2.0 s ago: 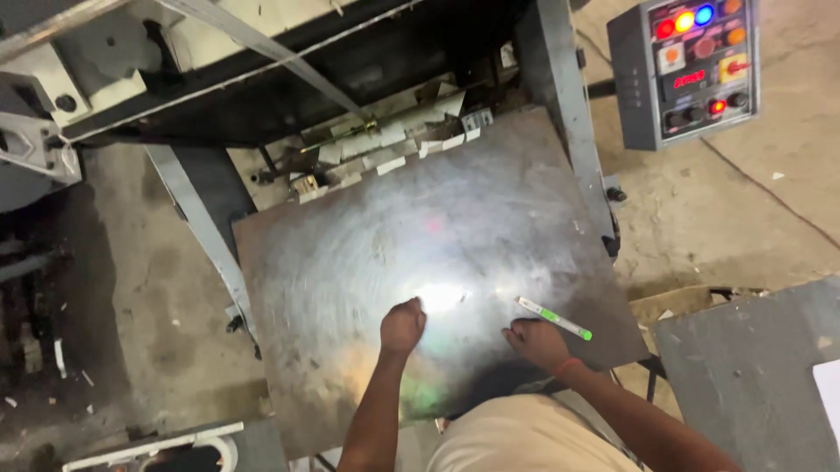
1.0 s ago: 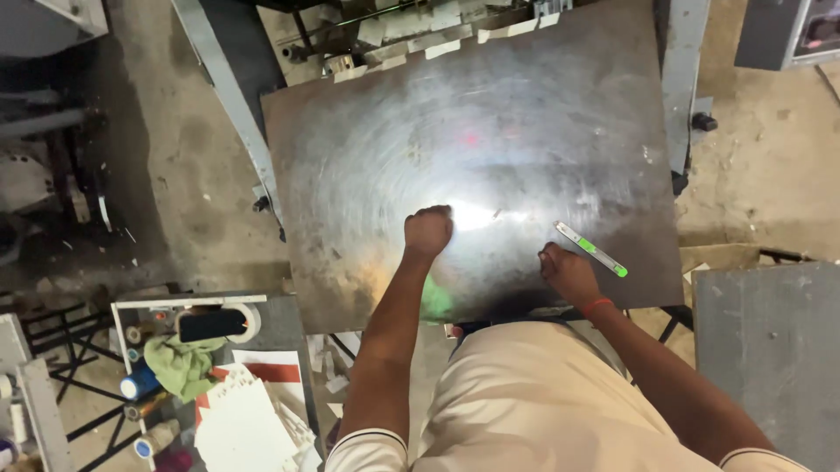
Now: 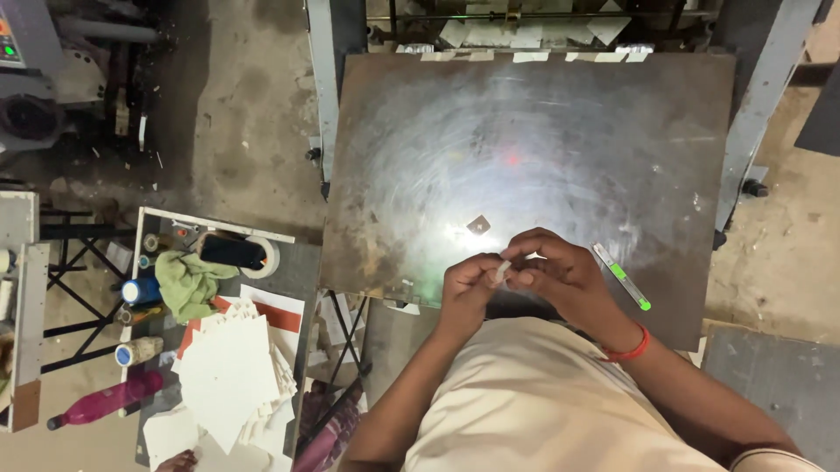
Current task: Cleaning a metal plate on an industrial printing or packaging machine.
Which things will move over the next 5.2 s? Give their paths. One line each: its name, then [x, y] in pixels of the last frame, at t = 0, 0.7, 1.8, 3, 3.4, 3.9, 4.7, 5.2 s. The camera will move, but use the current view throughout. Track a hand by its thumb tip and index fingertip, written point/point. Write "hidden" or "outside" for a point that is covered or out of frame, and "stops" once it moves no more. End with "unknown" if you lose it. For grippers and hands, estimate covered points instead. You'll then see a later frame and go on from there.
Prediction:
small pale strip of tape: [503, 270] [513, 280] [520, 298] [524, 291] hidden hidden hidden hidden
left hand: [497, 270]/[510, 273] [501, 282]/[500, 303] [508, 296]/[511, 310] [516, 298]/[509, 301] [475, 271]/[470, 274] [460, 291]/[458, 292] [535, 228]/[530, 241] [530, 226]/[526, 237]
right hand: [521, 271]/[509, 258] [533, 264]/[525, 268] [530, 290]/[531, 291] [537, 294]/[540, 301] [742, 271]/[715, 281] [585, 270]/[583, 276] [567, 299]/[575, 313] [568, 300]/[574, 316]

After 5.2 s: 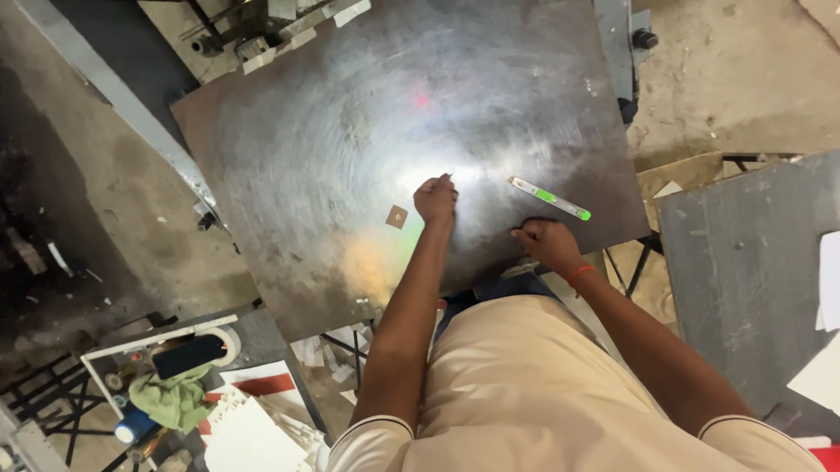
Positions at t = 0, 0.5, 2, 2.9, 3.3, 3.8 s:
left hand: [449, 173]/[450, 187] [393, 173]/[402, 182] [425, 332]/[420, 338] [388, 274]/[396, 275] [361, 259]/[367, 259] [387, 257]/[385, 260]
right hand: [514, 233]/[526, 244] [517, 233]/[527, 243] [444, 265]/[440, 266] [445, 299]/[436, 305] [476, 230]/[460, 231] [501, 231]/[500, 239]

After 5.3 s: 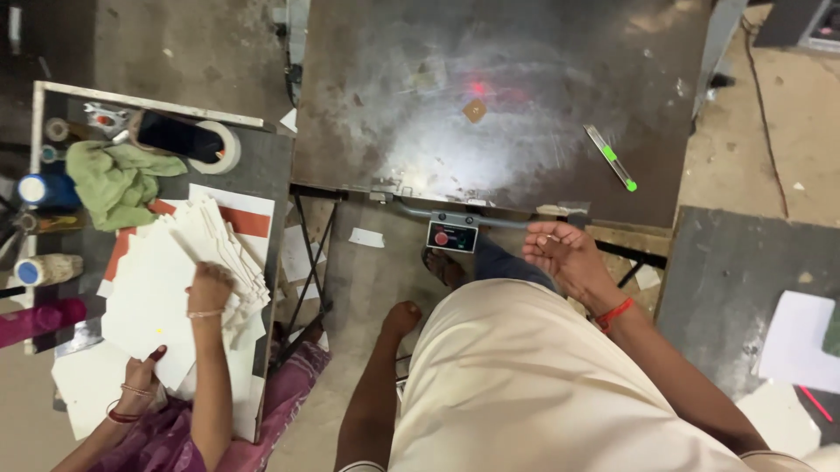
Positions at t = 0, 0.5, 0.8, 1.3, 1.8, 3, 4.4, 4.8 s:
small pale strip of tape: hidden hidden hidden hidden hidden [390, 218] [441, 178] [387, 246]
left hand: [421, 307]/[419, 308] [421, 308]/[420, 314] [430, 301]/[430, 303] [445, 268]/[446, 272] [430, 205]/[429, 207] [384, 220]/[386, 217] [436, 187]/[434, 184] [385, 256]/[385, 253]
right hand: [541, 236]/[532, 229] [535, 249]/[526, 243] [572, 210]/[560, 207] [696, 173]/[672, 173] [742, 171]/[744, 168] [449, 164]/[446, 163] [451, 169]/[450, 162] [439, 154]/[435, 144]

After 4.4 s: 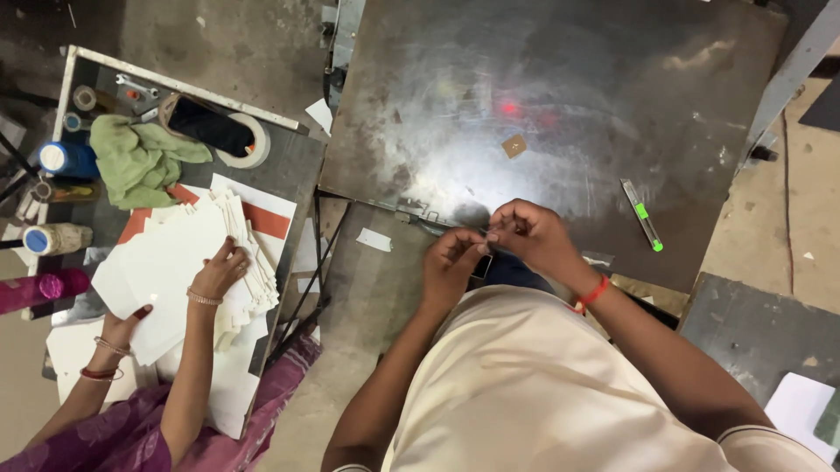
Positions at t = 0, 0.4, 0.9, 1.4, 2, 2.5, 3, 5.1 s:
small pale strip of tape: [486, 237] [416, 288] [420, 272] [496, 245] [508, 241] [509, 240] [581, 230] hidden
left hand: [479, 246]/[478, 243] [414, 298]/[414, 295] [420, 283]/[419, 280] [486, 250]/[484, 245] [500, 248]/[496, 245] [503, 248]/[500, 244] [572, 241]/[565, 239] unknown
right hand: [497, 230]/[496, 223] [479, 198]/[476, 187] [456, 192]/[454, 196] [513, 250]/[506, 248] [530, 249]/[524, 247] [526, 259]/[517, 248] [592, 250]/[588, 241] [636, 249]/[633, 246]

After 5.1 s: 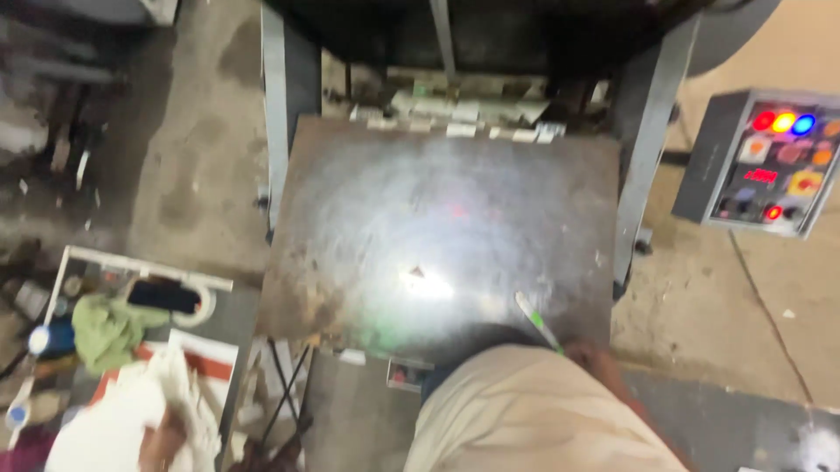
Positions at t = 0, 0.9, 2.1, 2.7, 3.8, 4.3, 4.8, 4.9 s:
green and silver utility knife: [537, 321] [532, 340] [539, 201] [490, 120] [536, 185] [553, 229] [571, 277] [575, 287]
gold and silver foil strip: [444, 37] [444, 37] [444, 37] [444, 37] [444, 37] [494, 30] [464, 186] [458, 183]
right hand: [567, 355]/[566, 352] [536, 346]/[545, 332] [558, 224]/[557, 234] [499, 131]/[509, 128] [545, 199]/[545, 205] unknown

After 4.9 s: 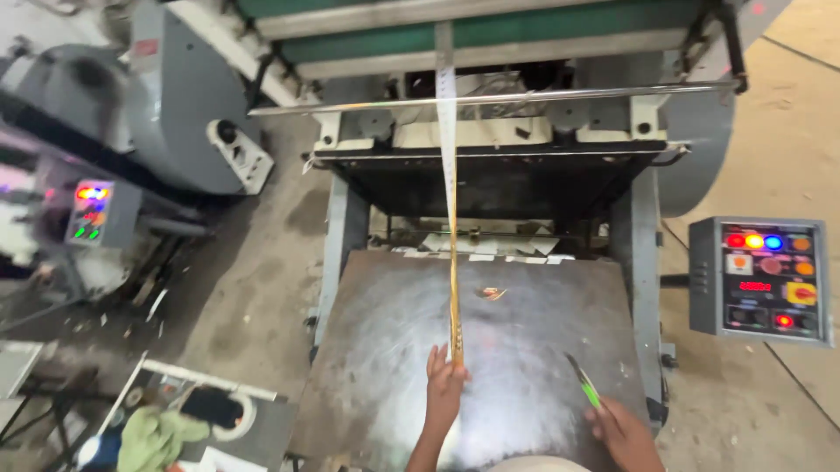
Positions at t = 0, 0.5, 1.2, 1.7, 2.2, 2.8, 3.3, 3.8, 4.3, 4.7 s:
green and silver utility knife: [585, 385] [442, 221] outside outside outside stops
gold and silver foil strip: [454, 269] [426, 294] [440, 438] [494, 347] [482, 412] outside outside outside outside outside
left hand: [461, 368]/[465, 376] [424, 423]/[431, 434] [440, 468]/[432, 463] [496, 407]/[502, 408] outside outside outside outside outside outside
right hand: [601, 411]/[593, 403] [472, 242]/[470, 240] outside outside outside outside outside [463, 466]/[446, 466] outside outside

